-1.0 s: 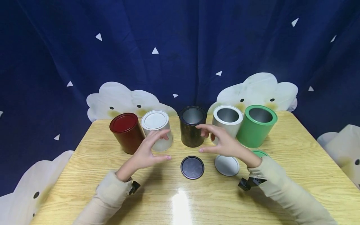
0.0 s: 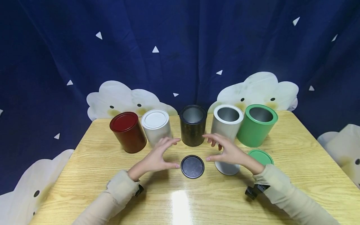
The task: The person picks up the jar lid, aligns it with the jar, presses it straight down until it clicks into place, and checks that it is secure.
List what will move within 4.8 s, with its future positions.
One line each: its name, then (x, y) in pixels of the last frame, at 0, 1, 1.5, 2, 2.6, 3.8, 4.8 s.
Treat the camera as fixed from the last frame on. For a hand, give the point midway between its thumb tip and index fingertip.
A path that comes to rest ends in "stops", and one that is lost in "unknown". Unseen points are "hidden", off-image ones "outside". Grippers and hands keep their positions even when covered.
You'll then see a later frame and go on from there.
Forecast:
black round jar lid: (192, 166) (192, 166) (192, 166) (192, 166) (193, 167) (194, 162) (195, 159)
left hand: (182, 153) (186, 159) (186, 163) (186, 164) (188, 165) (188, 160) (188, 158)
right hand: (206, 148) (202, 160) (201, 163) (200, 166) (200, 166) (201, 161) (202, 158)

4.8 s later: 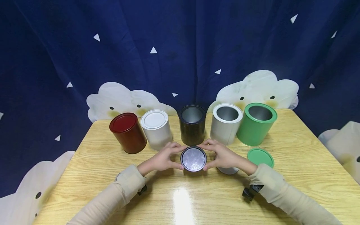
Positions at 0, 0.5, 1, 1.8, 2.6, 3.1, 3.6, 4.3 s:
black round jar lid: (193, 159) (193, 156) (194, 154) (195, 146) (195, 136) (195, 129) (194, 122) (193, 113)
left hand: (188, 158) (187, 155) (187, 152) (186, 145) (187, 137) (188, 129) (188, 121) (186, 113)
right hand: (201, 158) (201, 155) (202, 153) (203, 146) (203, 136) (204, 130) (204, 122) (202, 113)

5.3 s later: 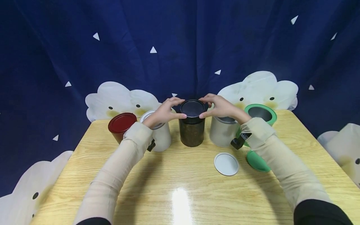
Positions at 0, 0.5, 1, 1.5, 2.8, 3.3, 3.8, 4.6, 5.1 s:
left hand: (187, 108) (186, 110) (187, 112) (187, 113) (186, 115) (185, 115) (185, 114) (185, 116) (184, 119)
right hand: (201, 108) (200, 110) (200, 112) (200, 113) (201, 114) (202, 114) (202, 113) (206, 115) (211, 118)

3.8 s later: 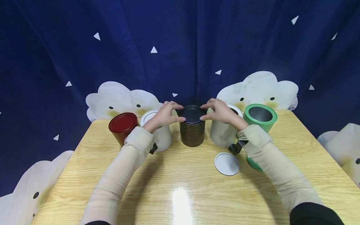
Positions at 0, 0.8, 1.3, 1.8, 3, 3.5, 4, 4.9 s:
left hand: (185, 114) (185, 116) (185, 119) (186, 124) (199, 141) (208, 151) (214, 157) (220, 161)
right hand: (202, 113) (207, 115) (212, 118) (223, 122) (244, 141) (244, 150) (239, 155) (236, 161)

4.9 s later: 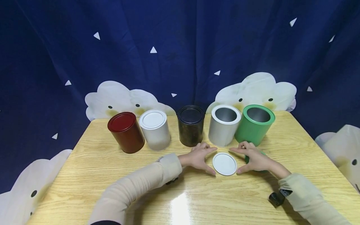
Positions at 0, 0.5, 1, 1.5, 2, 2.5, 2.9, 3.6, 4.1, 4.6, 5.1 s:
white round jar lid: (224, 164) (224, 164) (224, 164) (224, 164) (224, 164) (226, 162) (228, 161) (228, 157) (228, 154) (229, 149) (230, 143)
left hand: (218, 161) (220, 161) (219, 162) (220, 162) (220, 162) (221, 161) (223, 159) (222, 155) (221, 152) (221, 148) (221, 142)
right hand: (234, 161) (232, 163) (232, 163) (232, 164) (231, 163) (233, 162) (236, 161) (237, 157) (237, 154) (238, 150) (239, 145)

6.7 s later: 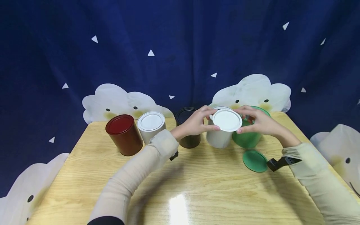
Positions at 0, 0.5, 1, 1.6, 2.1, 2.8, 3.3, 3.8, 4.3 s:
white round jar lid: (227, 120) (228, 110) (228, 106) (225, 108) (224, 110) (223, 113) stops
left hand: (221, 120) (221, 110) (222, 107) (220, 108) (219, 110) (219, 113) stops
right hand: (236, 121) (236, 111) (236, 108) (234, 108) (233, 111) (232, 114) stops

